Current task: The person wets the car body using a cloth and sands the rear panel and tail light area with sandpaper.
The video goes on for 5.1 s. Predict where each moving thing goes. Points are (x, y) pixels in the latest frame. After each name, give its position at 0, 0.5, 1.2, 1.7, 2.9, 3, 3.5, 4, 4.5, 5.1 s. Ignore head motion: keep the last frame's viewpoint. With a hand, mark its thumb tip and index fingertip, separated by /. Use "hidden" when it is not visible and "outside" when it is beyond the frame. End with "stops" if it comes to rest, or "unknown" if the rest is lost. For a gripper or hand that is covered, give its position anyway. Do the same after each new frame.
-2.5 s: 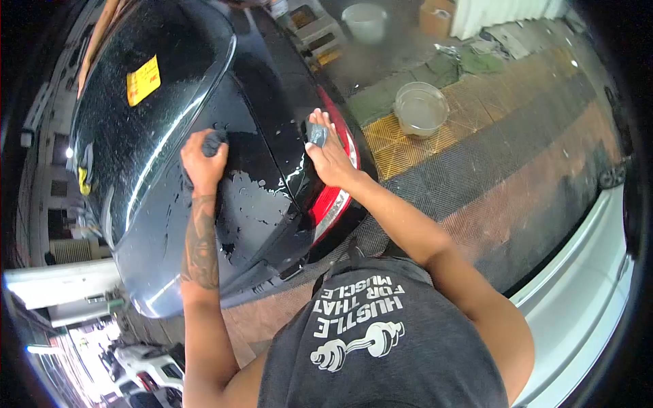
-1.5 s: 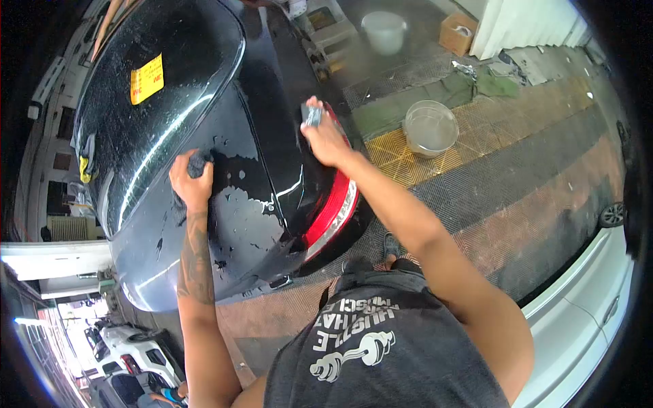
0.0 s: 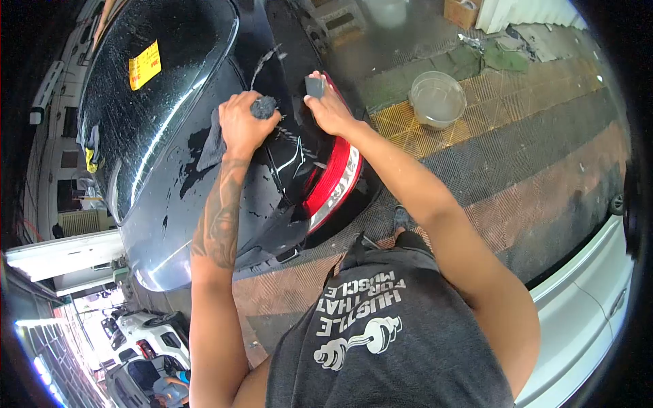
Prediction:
dark gray cloth: (262, 107) (209, 120) (211, 115) (212, 114) (211, 114) (210, 114) (209, 114) (209, 115) (208, 116) (269, 155)
gray sandpaper sheet: (314, 88) (298, 187) (286, 217) (350, 194) (305, 212) (296, 224) (299, 220) (306, 211) (323, 177) (321, 174)
left hand: (273, 115)/(261, 104) (222, 115)/(202, 111) (223, 113)/(204, 108) (223, 114)/(204, 109) (223, 114)/(201, 107) (224, 111)/(203, 104) (224, 114)/(203, 107) (223, 113)/(201, 106) (222, 113)/(201, 109) (279, 155)/(271, 148)
right hand: (305, 99)/(312, 74) (290, 201)/(298, 162) (283, 223)/(297, 190) (335, 210)/(336, 195) (288, 225)/(306, 193) (288, 230)/(304, 196) (286, 230)/(306, 197) (294, 221)/(313, 191) (309, 186)/(332, 154) (306, 193)/(326, 156)

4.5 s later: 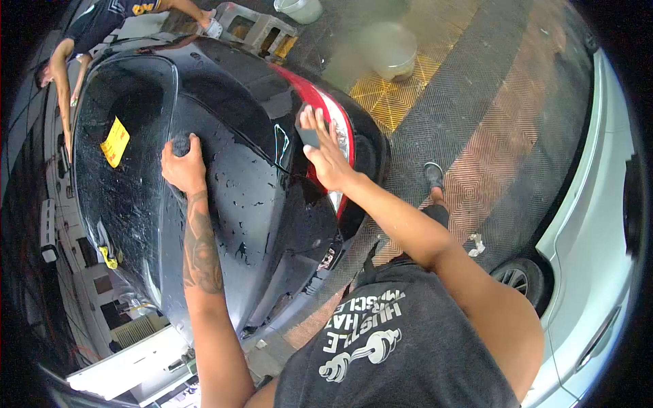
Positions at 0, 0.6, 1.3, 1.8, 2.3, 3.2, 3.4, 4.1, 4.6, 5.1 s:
dark gray cloth: (181, 145) (243, 138) (181, 162) (181, 161) (197, 110) (164, 134) (164, 133) (172, 119) (168, 116) (164, 126)
gray sandpaper sheet: (308, 136) (302, 129) (274, 100) (262, 86) (264, 102) (242, 62) (245, 67) (238, 62) (220, 59) (237, 66)
left hand: (191, 135)/(172, 142) (253, 134)/(241, 130) (189, 149)/(175, 155) (189, 152)/(177, 155) (208, 104)/(195, 105) (171, 125)/(160, 129) (170, 124)/(160, 127) (181, 110)/(170, 117) (178, 109)/(166, 112) (170, 120)/(159, 121)
right hand: (300, 150)/(305, 111) (296, 153)/(299, 113) (278, 114)/(265, 89) (264, 97)/(252, 72) (265, 112)/(249, 89) (241, 73)/(231, 56) (245, 76)/(235, 59) (240, 75)/(230, 59) (219, 71)/(214, 56) (238, 83)/(223, 65)

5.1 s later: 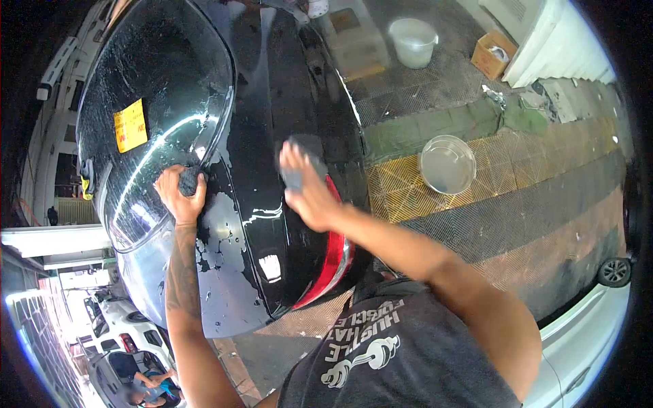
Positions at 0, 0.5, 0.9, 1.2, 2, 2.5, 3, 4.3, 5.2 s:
dark gray cloth: (189, 181) (189, 180) (189, 181) (189, 180) (189, 181) (189, 181) (188, 179) (253, 141) (190, 175)
gray sandpaper sheet: (297, 169) (294, 125) (287, 116) (285, 131) (289, 100) (280, 159) (284, 185) (288, 143) (282, 194)
left hand: (198, 174)/(185, 170) (199, 174)/(186, 171) (199, 175)/(187, 171) (199, 174)/(186, 171) (199, 176)/(185, 171) (199, 172)/(186, 167) (196, 173)/(183, 169) (262, 146)/(249, 135) (204, 170)/(188, 164)
right hand: (285, 195)/(285, 154) (288, 149)/(286, 112) (279, 130)/(281, 96) (279, 145)/(279, 110) (283, 113)/(286, 84) (276, 179)/(271, 139) (282, 209)/(273, 165) (281, 162)/(284, 126) (282, 215)/(270, 176)

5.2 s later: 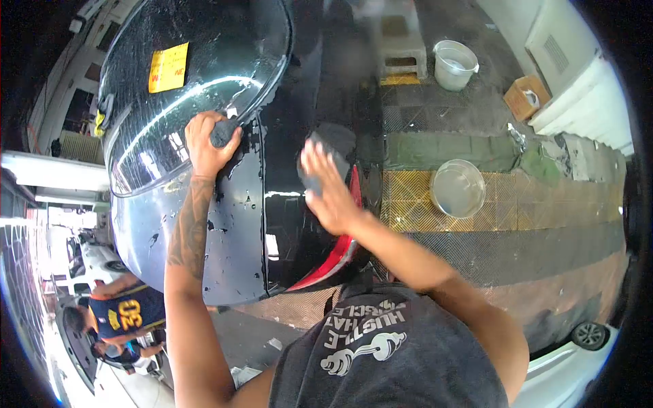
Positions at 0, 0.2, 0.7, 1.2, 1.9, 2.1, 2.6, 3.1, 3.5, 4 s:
dark gray cloth: (222, 132) (222, 130) (224, 128) (221, 140) (224, 142) (227, 132) (224, 139) (232, 130) (282, 202) (328, 133)
gray sandpaper sheet: (314, 174) (327, 103) (292, 180) (291, 191) (292, 201) (288, 231) (285, 208) (290, 252) (314, 234) (332, 197)
left hand: (238, 130)/(224, 120) (237, 127)/(223, 118) (240, 126)/(223, 115) (237, 138)/(218, 124) (238, 140)/(220, 124) (240, 135)/(221, 122) (236, 142)/(219, 127) (244, 136)/(225, 122) (287, 211)/(274, 197) (330, 145)/(322, 131)
right hand: (308, 194)/(307, 153) (315, 129)/(320, 93) (291, 216)/(276, 180) (289, 218)/(272, 182) (297, 232)/(271, 204) (300, 273)/(269, 247) (291, 232)/(272, 198) (296, 293)/(273, 263) (310, 249)/(310, 211) (325, 206)/(325, 166)

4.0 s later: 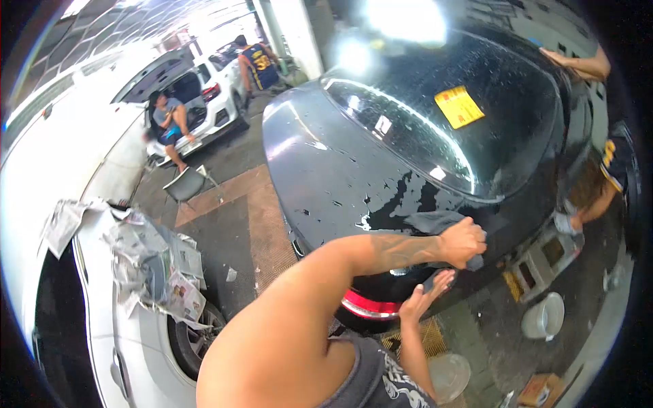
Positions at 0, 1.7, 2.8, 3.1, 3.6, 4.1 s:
dark gray cloth: (472, 257) (468, 192) stops
gray sandpaper sheet: (431, 283) (491, 257) (475, 261) (434, 282) (478, 271) (452, 279)
left hand: (464, 263)/(472, 253) (469, 200)/(480, 184) stops
right hand: (424, 281)/(449, 267) (475, 260)/(494, 249) (461, 265)/(483, 261) (432, 277)/(456, 272) (443, 272)/(467, 270) (443, 271)/(468, 265)

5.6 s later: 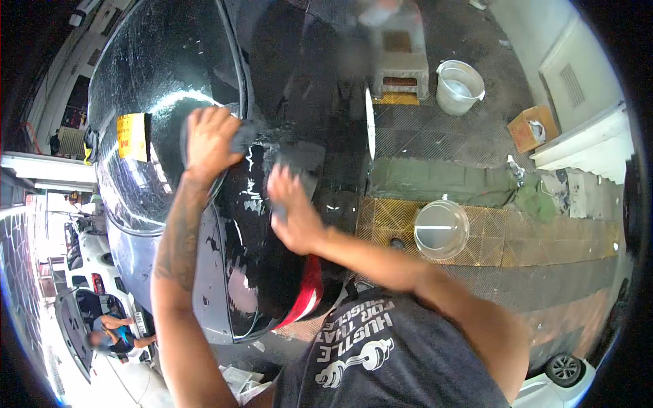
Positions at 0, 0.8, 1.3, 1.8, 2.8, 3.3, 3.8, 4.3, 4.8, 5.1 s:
dark gray cloth: (243, 136) (204, 147) stops
gray sandpaper sheet: (286, 196) (287, 166) (293, 115) (293, 88) (281, 145) (296, 89) (290, 170) (288, 122) (284, 96) (280, 102)
left hand: (234, 151)/(235, 125) (213, 155)/(196, 127) (212, 156)/(196, 130) (211, 154)/(196, 127) (208, 150)/(195, 127) (209, 155)/(195, 130) (211, 152)/(196, 126) (208, 152)/(194, 126) (211, 152)/(195, 125) (214, 152)/(194, 124)
right hand: (276, 214)/(277, 174) (278, 167)/(282, 131) (286, 131)/(287, 98) (283, 112)/(290, 80) (275, 165)/(272, 132) (283, 116)/(287, 85) (273, 179)/(276, 141) (270, 143)/(274, 108) (268, 119)/(283, 89) (267, 132)/(277, 100)

